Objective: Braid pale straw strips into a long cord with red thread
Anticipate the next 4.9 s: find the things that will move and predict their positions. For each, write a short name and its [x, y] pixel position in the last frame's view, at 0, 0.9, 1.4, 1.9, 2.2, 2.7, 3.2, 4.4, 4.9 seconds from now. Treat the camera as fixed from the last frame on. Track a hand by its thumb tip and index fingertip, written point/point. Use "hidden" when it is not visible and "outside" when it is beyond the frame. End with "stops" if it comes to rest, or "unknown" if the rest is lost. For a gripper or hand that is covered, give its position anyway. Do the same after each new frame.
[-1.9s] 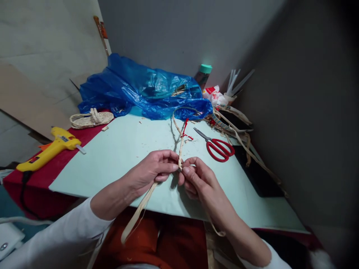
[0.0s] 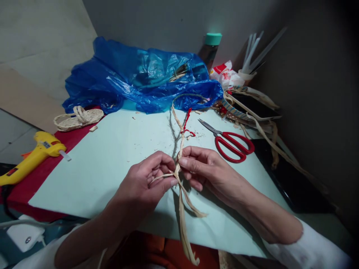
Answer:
braided straw cord with red thread: [182, 148] [191, 147] [191, 147] [188, 148] [191, 154] [195, 153] [193, 150] [190, 149] [187, 153]
left hand: [177, 179]/[173, 173] [170, 212]/[171, 214] outside [101, 199]/[114, 176] [191, 187]/[185, 168] [190, 187]/[190, 181] [195, 176]/[187, 179] [186, 171]/[178, 182] [180, 194]/[187, 207]
right hand: [181, 159]/[181, 165] [187, 160]/[186, 167] [186, 161]/[187, 169] [183, 165]/[185, 170] [187, 186]/[190, 176] [199, 188]/[198, 176] [193, 177]/[198, 182] [188, 174]/[196, 190] [185, 182]/[190, 203]

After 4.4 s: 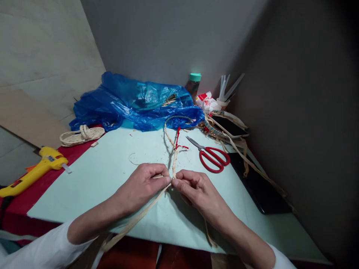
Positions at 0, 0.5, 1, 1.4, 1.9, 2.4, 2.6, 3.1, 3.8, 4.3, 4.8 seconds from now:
braided straw cord with red thread: [175, 160] [172, 163] [170, 168] [170, 166] [168, 169] [165, 168] [165, 169] [164, 169] [170, 169] [170, 172] [175, 169]
left hand: [171, 178]/[166, 187] [167, 197]/[172, 208] [171, 217]/[172, 211] [174, 187]/[169, 188] [168, 191]/[168, 198] [165, 193]/[167, 193] [166, 193]/[166, 193] [155, 192]/[154, 199] [169, 192]/[171, 186] [171, 195]/[168, 198] [173, 196]/[172, 194]
right hand: [173, 180]/[180, 194] [170, 187]/[175, 205] [167, 189]/[162, 189] [167, 190]/[164, 197] [179, 198]/[175, 202] [173, 210]/[166, 205] [166, 189]/[165, 186] [165, 189]/[168, 206] [169, 193]/[166, 207] [173, 200]/[171, 209] [173, 210]/[168, 204]

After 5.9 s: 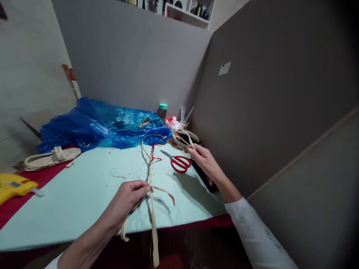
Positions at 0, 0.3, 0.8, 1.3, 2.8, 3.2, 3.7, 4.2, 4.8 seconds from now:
long pale straw strip: [192, 146] [174, 174] [180, 199] [183, 196] [174, 198] [183, 203] [181, 215] hidden hidden
left hand: [153, 186]/[151, 193] [151, 186]/[152, 192] [150, 189]/[152, 192] [151, 186]/[153, 190] [150, 186]/[146, 195] [152, 190]/[149, 201] [157, 189]/[161, 193] [153, 188]/[154, 188] [146, 190]/[145, 180]
right hand: [190, 148]/[187, 154] [165, 174]/[162, 181] [155, 193]/[155, 199] [155, 188]/[162, 198] [160, 187]/[159, 193] [164, 190]/[160, 195] [161, 196]/[156, 201] [145, 207]/[147, 198] [146, 191]/[146, 198]

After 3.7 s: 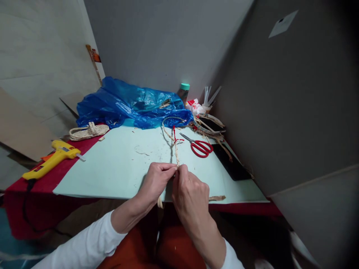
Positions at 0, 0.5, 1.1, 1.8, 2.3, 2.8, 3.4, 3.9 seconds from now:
braided straw cord with red thread: [177, 153] [172, 152] stops
left hand: [181, 168]/[184, 172] [177, 166]/[177, 166] [170, 167]/[167, 159] [168, 171]/[168, 179] [171, 180]/[172, 185] [176, 173]/[176, 177] [177, 168]/[171, 180] [175, 170]/[175, 174]
right hand: [184, 175]/[179, 179] [170, 182]/[171, 175] [169, 168]/[170, 175] [170, 169]/[167, 175] [171, 168]/[167, 171] [174, 168]/[166, 168] [183, 178]/[179, 180] [181, 173]/[175, 173]

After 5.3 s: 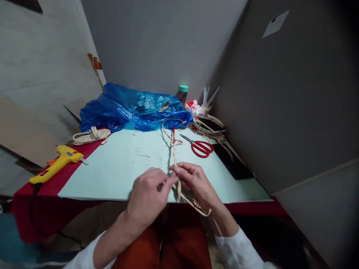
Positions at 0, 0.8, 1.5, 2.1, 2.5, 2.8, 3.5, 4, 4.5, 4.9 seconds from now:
left hand: [175, 178]/[173, 187] [174, 174]/[170, 173] [180, 174]/[177, 178] [176, 173]/[176, 177] [172, 176]/[172, 186] [165, 176]/[166, 186] [173, 169]/[174, 164] [176, 174]/[177, 176] [176, 173]/[178, 176] [175, 175]/[174, 176]
right hand: [176, 168]/[171, 171] [174, 170]/[175, 174] [185, 177]/[184, 184] [181, 174]/[181, 176] [173, 170]/[174, 186] [172, 171]/[173, 187] [176, 171]/[168, 174] [177, 178]/[176, 181] [175, 194]/[169, 197] [173, 171]/[168, 176]

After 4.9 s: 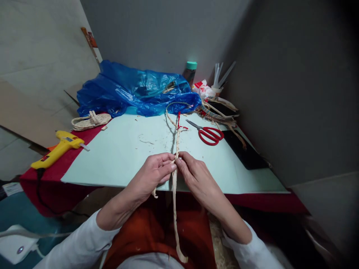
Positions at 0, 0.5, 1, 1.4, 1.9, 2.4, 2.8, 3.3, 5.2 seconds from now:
braided straw cord with red thread: [178, 140] [179, 141] [182, 141] [183, 144] [184, 145] [179, 140] [179, 140] [180, 139] [179, 135]
left hand: [181, 164]/[180, 165] [170, 167]/[170, 174] [177, 166]/[177, 172] [185, 163]/[184, 163] [185, 167]/[181, 172] [180, 162]/[179, 164] [181, 161]/[181, 165] [180, 161]/[181, 165] [177, 159]/[180, 163]
right hand: [178, 159]/[173, 165] [178, 159]/[175, 171] [182, 161]/[176, 167] [184, 167]/[182, 168] [192, 177]/[186, 185] [187, 176]/[181, 184] [187, 151]/[182, 146] [185, 143]/[182, 148] [187, 150]/[180, 147]

